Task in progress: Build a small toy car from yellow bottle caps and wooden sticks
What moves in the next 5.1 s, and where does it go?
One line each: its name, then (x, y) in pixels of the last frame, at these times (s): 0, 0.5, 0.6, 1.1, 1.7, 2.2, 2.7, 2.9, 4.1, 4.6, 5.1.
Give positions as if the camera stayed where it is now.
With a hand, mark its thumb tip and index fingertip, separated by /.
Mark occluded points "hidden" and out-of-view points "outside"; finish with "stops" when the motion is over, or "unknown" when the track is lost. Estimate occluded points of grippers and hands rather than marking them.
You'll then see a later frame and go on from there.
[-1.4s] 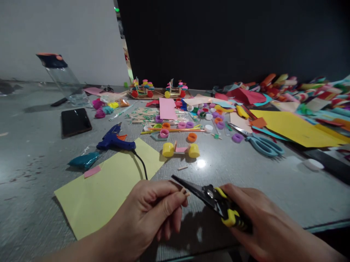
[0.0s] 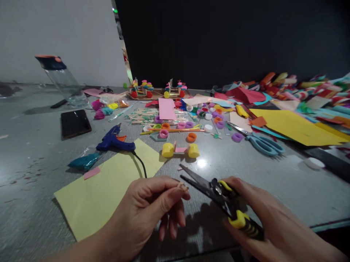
black and yellow snips: (225, 202) (229, 183) (227, 168) (240, 168) (240, 168) (240, 168) (240, 168) (240, 168) (243, 166) (231, 190) (220, 194)
short wooden stick: (184, 187) (187, 194) (187, 194) (190, 201) (188, 192) (182, 194) (176, 176) (172, 172) (177, 171) (182, 182) (179, 186)
left hand: (184, 189)/(188, 204) (186, 196)/(185, 219) (185, 196)/(184, 219) (190, 205)/(188, 223) (189, 201)/(187, 198) (183, 194)/(184, 200) (180, 180)/(191, 178) (176, 173)/(185, 170) (182, 174)/(188, 175) (182, 184)/(192, 187) (180, 187)/(187, 206)
right hand: (229, 218)/(221, 194) (224, 197)/(223, 170) (224, 185)/(228, 165) (222, 181)/(218, 175) (189, 189)/(192, 203) (181, 197)/(181, 212) (177, 178)/(177, 190) (171, 174)/(170, 192) (256, 174)/(245, 161) (242, 198)/(225, 170) (234, 202)/(215, 178)

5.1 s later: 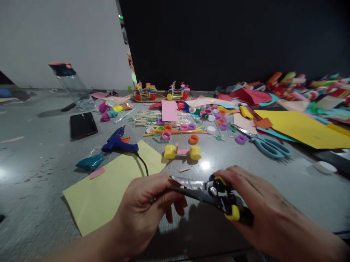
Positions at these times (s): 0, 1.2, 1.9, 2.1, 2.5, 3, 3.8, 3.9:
black and yellow snips: (221, 196) (226, 203) (225, 199) (227, 200) (229, 201) (227, 203) (224, 207) (225, 207)
left hand: (180, 189)/(187, 207) (182, 192)/(186, 212) (187, 188)/(188, 198) (186, 185)/(187, 192) (184, 185)/(181, 188) (187, 185)/(184, 197) (187, 187)/(184, 201) (188, 187)/(184, 201)
right hand: (236, 205)/(216, 180) (242, 216)/(219, 183) (241, 212)/(222, 182) (243, 212)/(224, 183) (246, 212)/(226, 185) (248, 213)/(224, 187) (244, 224)/(218, 190) (245, 223)/(219, 190)

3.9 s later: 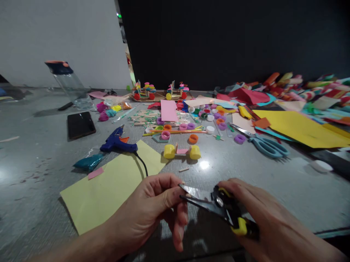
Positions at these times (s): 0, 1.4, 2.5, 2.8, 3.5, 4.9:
black and yellow snips: (225, 206) (243, 165) (252, 167) stops
short wooden stick: (182, 186) (185, 191) (178, 180) (181, 178) (179, 169) (182, 179)
short wooden stick: (184, 170) (184, 170) (187, 174) (189, 179) (190, 168) hidden
left hand: (188, 186)/(185, 201) (192, 191)/(191, 197) (176, 181)/(181, 183) (177, 183)/(183, 181) (173, 166)/(177, 168) (181, 182)/(184, 188)
right hand: (244, 222)/(219, 190) (239, 173)/(242, 159) (189, 176)/(188, 178) (186, 178)/(187, 182) (188, 171)/(185, 174) (191, 183)/(191, 182)

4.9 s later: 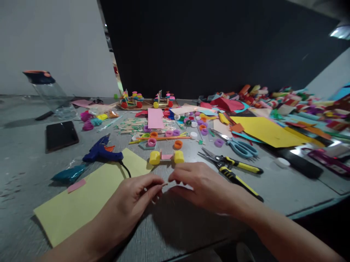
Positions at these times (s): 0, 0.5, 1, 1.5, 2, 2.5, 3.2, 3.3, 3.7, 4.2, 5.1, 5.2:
black and yellow snips: (227, 167) (227, 168) (193, 198) (195, 199) (194, 199) (202, 195) (197, 199) (195, 199) (196, 199) (201, 192) (193, 199) (192, 200)
short wooden stick: (165, 184) (158, 187) (155, 188) (152, 188) (157, 189) (162, 189) (159, 187) (158, 187) (158, 189) (161, 185) (157, 186) (157, 189)
left hand: (163, 187)/(167, 192) (159, 185)/(163, 190) (160, 195)/(160, 189) (163, 196)/(164, 200) (163, 194)/(164, 194) (163, 192)/(164, 192) (165, 190)/(165, 191) (164, 191)/(163, 189) (164, 192)/(165, 193) (162, 184)/(165, 191) (157, 183)/(157, 187) (160, 186)/(160, 191)
right hand: (173, 187)/(174, 186) (238, 179)/(229, 164) (211, 218)/(195, 182) (213, 208)/(198, 191) (210, 214)/(195, 187) (212, 212)/(198, 187) (212, 213)/(197, 192) (211, 215)/(195, 191) (212, 214)/(197, 188) (210, 209)/(200, 191) (205, 216)/(194, 190) (206, 216)/(195, 190)

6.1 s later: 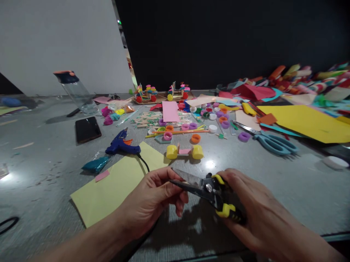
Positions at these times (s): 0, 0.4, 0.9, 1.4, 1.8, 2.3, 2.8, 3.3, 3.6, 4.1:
black and yellow snips: (215, 194) (222, 193) (220, 194) (243, 175) (256, 167) (261, 170) stops
short wooden stick: (180, 183) (184, 182) (182, 180) (182, 180) (183, 179) (182, 179) (181, 179) (180, 178) (179, 178) (174, 174)
left hand: (184, 183)/(182, 187) (185, 179)/(182, 187) (185, 179)/(182, 191) (181, 181)/(183, 183) (181, 184)/(184, 181) (179, 184)/(177, 186) (178, 185)/(179, 186) (179, 186)/(178, 188) (177, 179)/(179, 184) (178, 176)/(178, 178)
right hand: (226, 209)/(215, 183) (230, 205)/(218, 187) (235, 207)/(224, 194) (244, 189)/(245, 176) (253, 175)/(258, 166) (230, 170)/(227, 170) (186, 179)/(186, 184) (183, 183)/(183, 185) (187, 177)/(184, 181) (177, 184)/(184, 192)

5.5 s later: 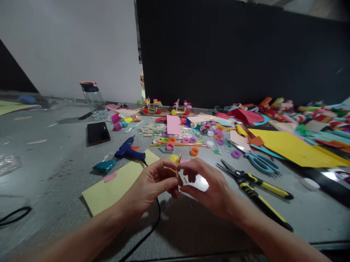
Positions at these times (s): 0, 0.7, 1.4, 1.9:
short wooden stick: (179, 178) (180, 186) (175, 184) (172, 181)
left hand: (181, 180)/(178, 173) (183, 194)/(187, 188) (177, 189)/(179, 181) (179, 188)/(179, 174)
right hand: (182, 184)/(179, 168) (179, 191)/(181, 186) (189, 180)/(185, 182) (185, 179)/(186, 183)

